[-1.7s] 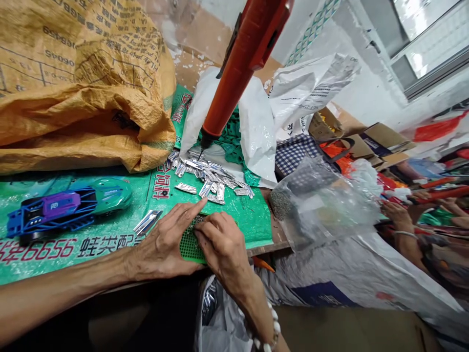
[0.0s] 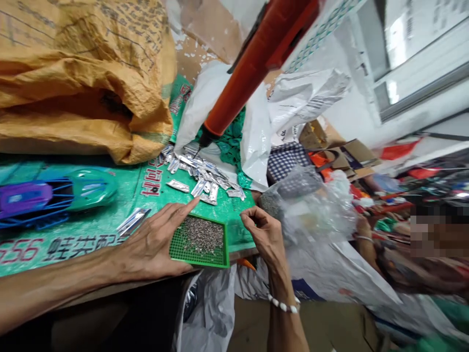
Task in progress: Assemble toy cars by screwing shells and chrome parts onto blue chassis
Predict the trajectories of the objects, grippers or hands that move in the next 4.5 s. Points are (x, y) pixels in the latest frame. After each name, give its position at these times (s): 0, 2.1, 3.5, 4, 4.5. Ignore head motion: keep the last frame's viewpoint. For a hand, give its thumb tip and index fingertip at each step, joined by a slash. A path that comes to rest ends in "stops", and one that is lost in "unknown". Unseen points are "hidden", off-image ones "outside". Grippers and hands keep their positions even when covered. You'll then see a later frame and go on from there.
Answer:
green perforated tray of screws: (200, 242) (209, 239) (196, 231) (184, 228) (176, 234)
left hand: (193, 255)/(201, 197) (194, 260)/(200, 190) (165, 184)/(175, 172) (159, 185)/(169, 179) (141, 191)/(160, 177)
right hand: (244, 213)/(242, 221) (244, 228)/(239, 215) (232, 224)/(228, 205) (225, 226)/(218, 206) (217, 225)/(218, 205)

